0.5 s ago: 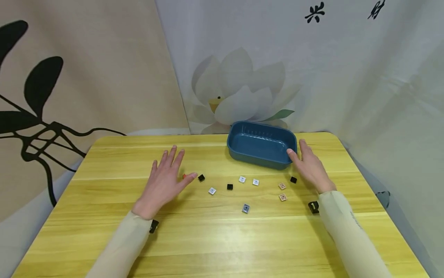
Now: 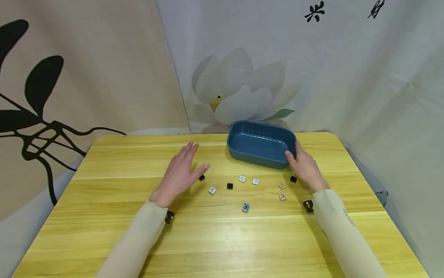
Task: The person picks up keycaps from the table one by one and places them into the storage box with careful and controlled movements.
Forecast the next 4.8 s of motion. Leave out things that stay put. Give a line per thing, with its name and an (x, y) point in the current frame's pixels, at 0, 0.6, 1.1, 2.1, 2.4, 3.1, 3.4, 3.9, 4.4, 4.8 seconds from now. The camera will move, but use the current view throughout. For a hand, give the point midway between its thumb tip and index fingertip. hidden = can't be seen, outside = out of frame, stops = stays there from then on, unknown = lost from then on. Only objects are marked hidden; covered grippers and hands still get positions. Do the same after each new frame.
orange keycap: (185, 177) (185, 177) (185, 177) (185, 176) (185, 174) (212, 156) (224, 152) (236, 149) (239, 146) (240, 150)
left hand: (199, 155) (198, 152) (182, 155) (183, 179) (183, 174) (210, 156) (222, 153) (234, 150) (237, 147) (238, 147)

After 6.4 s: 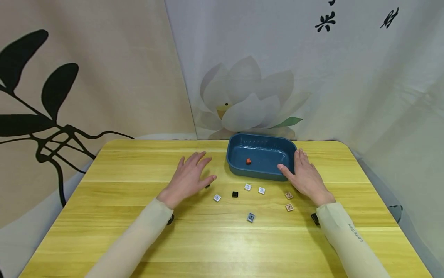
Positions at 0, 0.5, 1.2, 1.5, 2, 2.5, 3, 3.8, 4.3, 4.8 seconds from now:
black keycap: (208, 186) (208, 186) (208, 186) (207, 184) (206, 185) (208, 181) (216, 170) (241, 157) (245, 158) (245, 160)
left hand: (209, 168) (209, 176) (209, 183) (207, 185) (204, 188) (206, 181) (215, 172) (241, 159) (245, 159) (245, 162)

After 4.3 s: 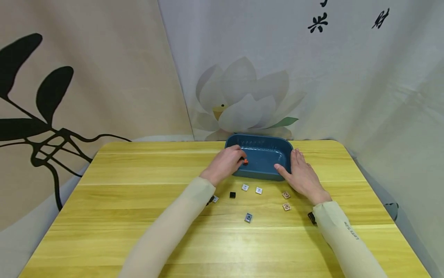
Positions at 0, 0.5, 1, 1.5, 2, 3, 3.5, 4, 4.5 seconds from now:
black keycap: (242, 158) (242, 160) (239, 168) stops
white keycap: (216, 199) (216, 199) (216, 199) (216, 199) (216, 199) hidden hidden (210, 196) (216, 178)
left hand: (241, 160) (242, 162) (239, 159) (221, 167) (213, 184) (214, 202) (211, 202) (208, 197) (217, 179)

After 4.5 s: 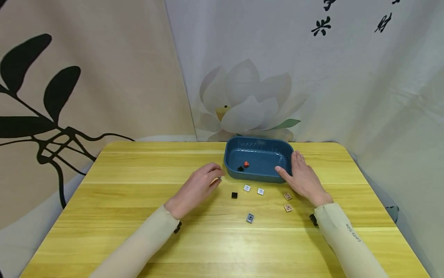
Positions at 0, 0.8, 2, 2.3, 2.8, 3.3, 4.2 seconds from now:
white keycap: (219, 178) (241, 157) (239, 166) stops
left hand: (219, 179) (240, 159) (240, 155) (233, 155) (229, 158) unknown

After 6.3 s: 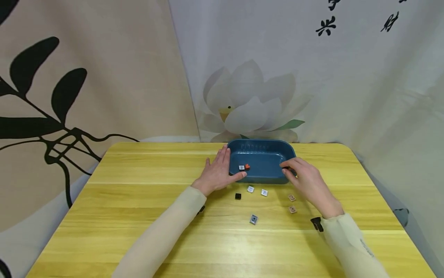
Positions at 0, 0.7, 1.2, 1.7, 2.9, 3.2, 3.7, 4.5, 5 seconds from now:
black keycap: (286, 168) (268, 161) (263, 161) (261, 161) (257, 170) stops
right hand: (277, 169) (259, 162) (254, 163) (251, 163) (271, 170) (274, 185) (278, 208) (285, 215) (286, 217)

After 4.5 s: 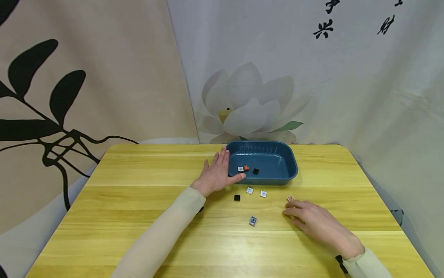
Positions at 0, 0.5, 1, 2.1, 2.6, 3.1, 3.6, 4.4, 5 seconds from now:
pale pink keycap: hidden hidden hidden (294, 187) (282, 173) (274, 163) (269, 159) (263, 163) (260, 166)
right hand: (283, 216) (285, 218) (287, 215) (284, 190) (273, 175) (266, 163) (261, 160) (256, 159) (264, 158)

